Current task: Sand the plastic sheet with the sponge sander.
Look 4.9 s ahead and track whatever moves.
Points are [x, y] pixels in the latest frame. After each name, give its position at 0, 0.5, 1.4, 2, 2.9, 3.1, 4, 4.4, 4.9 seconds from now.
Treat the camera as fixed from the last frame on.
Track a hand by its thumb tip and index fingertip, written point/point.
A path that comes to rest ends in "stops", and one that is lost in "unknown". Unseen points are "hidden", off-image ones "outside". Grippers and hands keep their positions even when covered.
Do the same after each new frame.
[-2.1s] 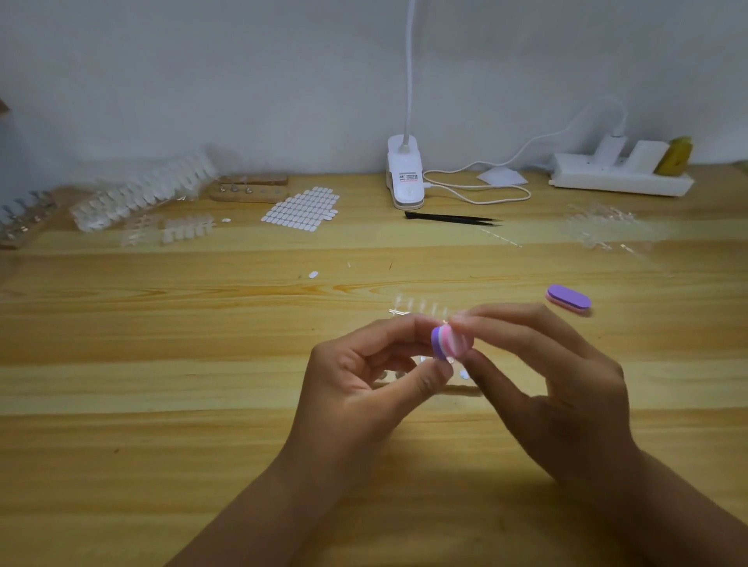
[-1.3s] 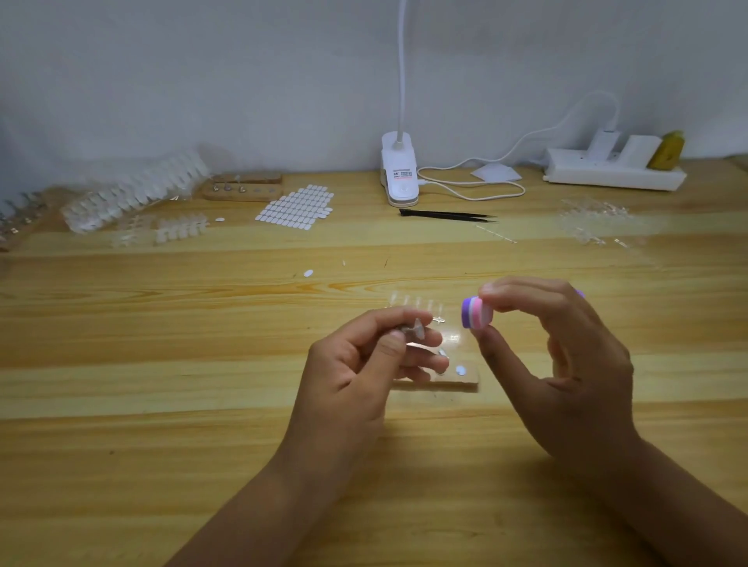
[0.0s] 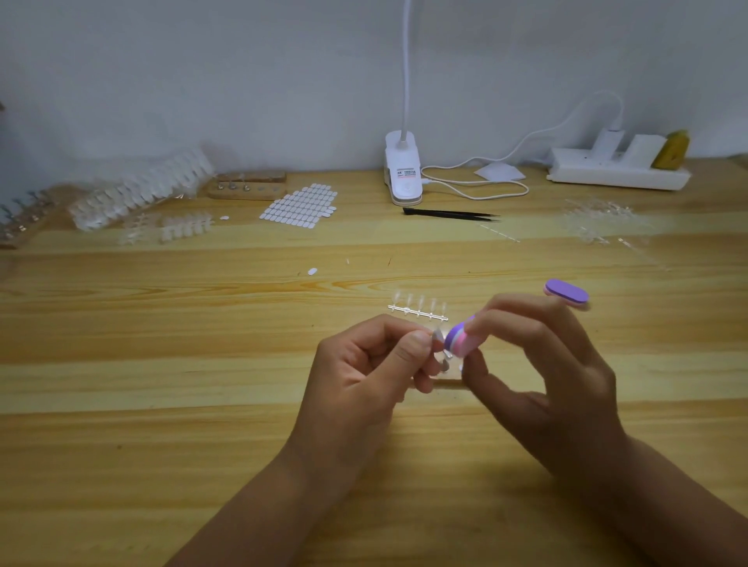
pink and purple sponge sander: [462, 339] [450, 343] [457, 328] [446, 353] [497, 310] [518, 353] [528, 351] [514, 324] [464, 322]
clear nail tip on metal stand: [437, 341] [432, 339] [423, 335] [432, 339] [437, 341] [437, 336] [449, 346] stops
left hand: [427, 335]/[446, 352] [439, 341]/[450, 361] [412, 334]/[432, 366] [428, 340]/[450, 378] [426, 337]/[443, 373] [432, 344]/[454, 365] [461, 373]/[451, 331] [460, 373]/[452, 331] [463, 364]/[454, 328]
right hand: [469, 337]/[467, 325] [461, 340]/[464, 317] [482, 322]/[466, 307] [458, 345]/[458, 329] [496, 317]/[501, 294] [514, 369]/[498, 338] [466, 334]/[462, 322] [497, 342]/[481, 301] [468, 328]/[470, 294]

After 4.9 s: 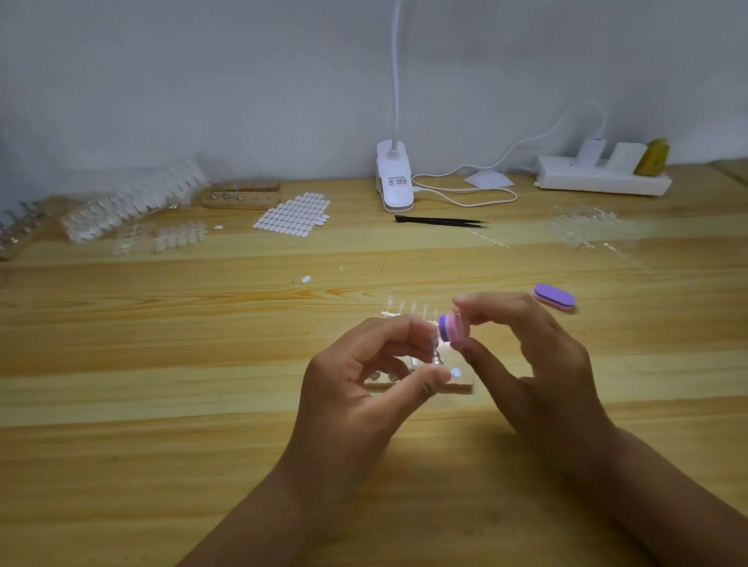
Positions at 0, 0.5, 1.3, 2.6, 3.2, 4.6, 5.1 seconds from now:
pink and purple sponge sander: [453, 327] [434, 352] [460, 324] [444, 342] [434, 344] [431, 354] [462, 322]
left hand: [452, 368]/[443, 334] [450, 379]/[444, 344] [445, 385]/[435, 353] [420, 350]/[436, 334] [421, 362]/[443, 351] [426, 347]/[433, 351] [415, 349]/[434, 359]
right hand: [458, 333]/[459, 300] [448, 351]/[441, 332] [472, 326]/[467, 306] [461, 338]/[452, 320] [451, 342]/[440, 325] [448, 351]/[441, 329] [472, 324]/[468, 306]

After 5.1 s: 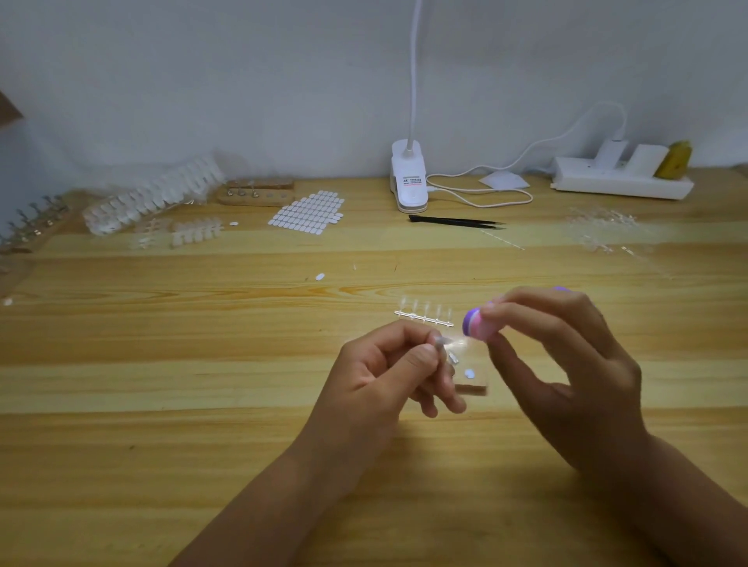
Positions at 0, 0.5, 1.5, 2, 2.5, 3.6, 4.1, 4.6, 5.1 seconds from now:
pink and purple sponge sander: [479, 323] [462, 359] [465, 351] [455, 357] [467, 337] [477, 332] [510, 355] [523, 356] [518, 354]
clear nail tip on metal stand: [441, 344] hidden hidden hidden [443, 346] [442, 348] [443, 346] [460, 361] [471, 367]
left hand: [432, 349]/[451, 359] [443, 351]/[471, 370] [444, 350]/[454, 361] [447, 352]/[458, 363] [439, 345]/[449, 354] [433, 342]/[445, 380] [432, 343]/[447, 375] [450, 354]/[471, 380] [440, 369]/[425, 330]
right hand: [489, 326]/[487, 307] [473, 357]/[470, 332] [472, 349]/[474, 333] [464, 352]/[464, 334] [479, 337]/[467, 320] [487, 329]/[484, 314] [504, 366]/[499, 345] [458, 381]/[454, 356] [462, 372]/[465, 357]

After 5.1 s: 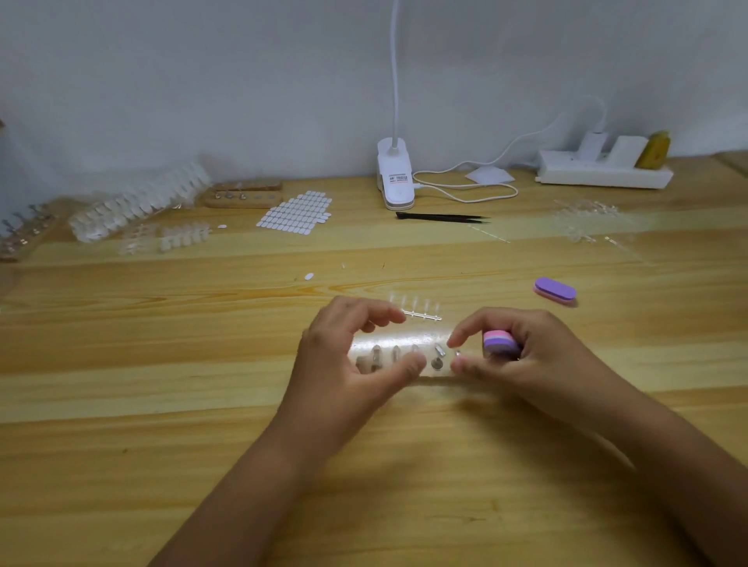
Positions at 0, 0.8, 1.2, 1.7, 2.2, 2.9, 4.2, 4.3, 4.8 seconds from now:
pink and purple sponge sander: [501, 344] [506, 347] [510, 347] [498, 330] [450, 336] [435, 346] [443, 328] [443, 331] [432, 339]
clear nail tip on metal stand: [438, 358] [440, 357] [441, 367] [443, 374] [436, 365] [431, 366] [434, 353] [434, 355] [430, 359]
left hand: [426, 362]/[410, 324] [438, 382]/[431, 315] [451, 376]/[439, 334] [444, 384]/[439, 344] [441, 382]/[439, 338] [432, 371]/[437, 327] [441, 365]/[442, 317] [443, 369]/[443, 319] [432, 364]/[436, 325]
right hand: [449, 363]/[451, 349] [448, 364]/[440, 346] [460, 367]/[438, 355] [496, 333]/[471, 310] [456, 343]/[444, 303] [449, 349]/[439, 319] [459, 350]/[456, 317] [459, 350]/[459, 315] [446, 345]/[438, 305]

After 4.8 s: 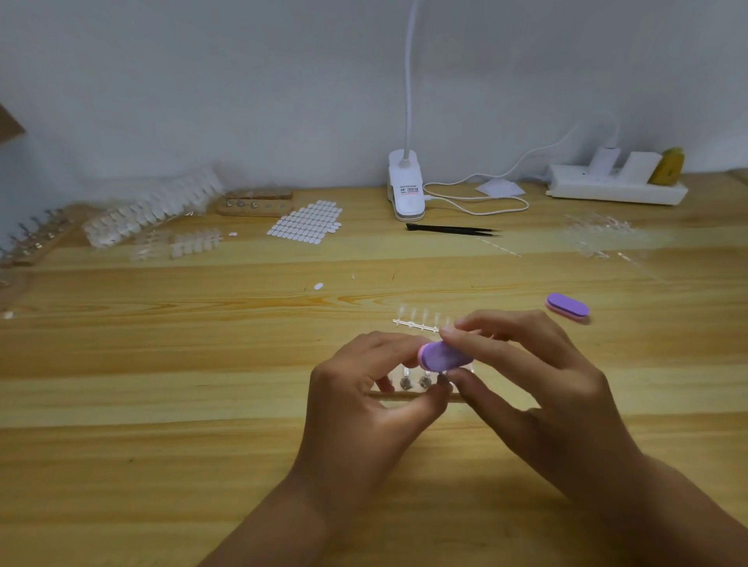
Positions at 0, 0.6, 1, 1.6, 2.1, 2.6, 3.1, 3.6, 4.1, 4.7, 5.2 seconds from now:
pink and purple sponge sander: [444, 355] [450, 357] [458, 347] [444, 368] [462, 346] [458, 355] [465, 346] [466, 349] [469, 349] [460, 344] [473, 340]
clear nail tip on metal stand: [443, 376] [449, 378] [445, 370] [447, 372] [448, 373] [453, 380] [448, 364] [449, 363] [449, 364] [444, 356] [445, 353]
left hand: [444, 381]/[449, 341] [458, 389]/[460, 335] [452, 384]/[453, 337] [450, 386]/[452, 337] [453, 391]/[455, 348] [469, 392]/[462, 343] [460, 377]/[457, 335] [465, 390]/[459, 335] [462, 386]/[453, 333] [457, 378]/[447, 335] [460, 377]/[452, 336]
right hand: [459, 362]/[451, 321] [468, 358]/[447, 323] [472, 351]/[455, 319] [468, 361]/[440, 330] [480, 345]/[460, 310] [478, 351]/[466, 314] [475, 353]/[471, 320] [474, 355]/[477, 320] [475, 356]/[482, 322] [472, 351]/[477, 320] [480, 347]/[484, 317]

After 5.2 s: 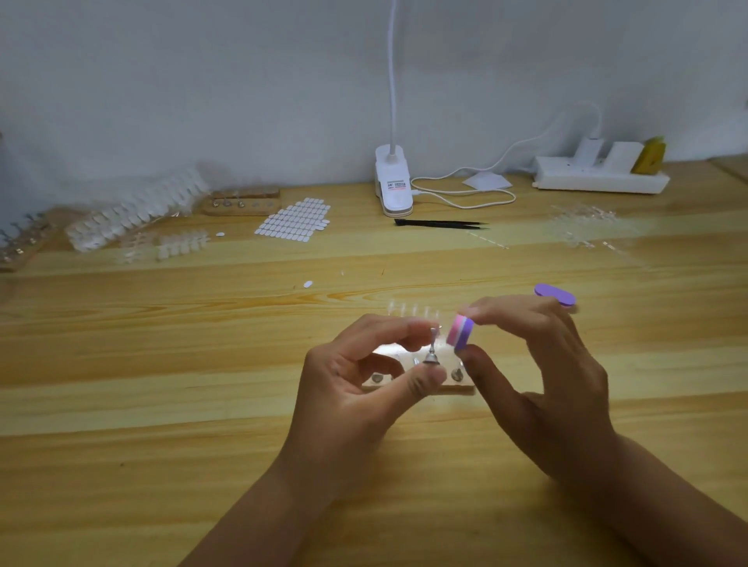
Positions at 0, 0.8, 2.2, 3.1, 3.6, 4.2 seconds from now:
pink and purple sponge sander: [460, 332] [447, 329] [450, 337] [448, 348] [431, 367] [441, 354]
left hand: [447, 369]/[439, 329] [436, 362]/[425, 316] [415, 343]/[433, 350] [417, 351]/[437, 367] [424, 352]/[442, 374] [420, 353]/[446, 372]
right hand: [468, 339]/[470, 308] [466, 339]/[470, 322] [469, 338]/[447, 309] [465, 345]/[450, 319] [451, 363]/[439, 331] [455, 355]/[443, 323]

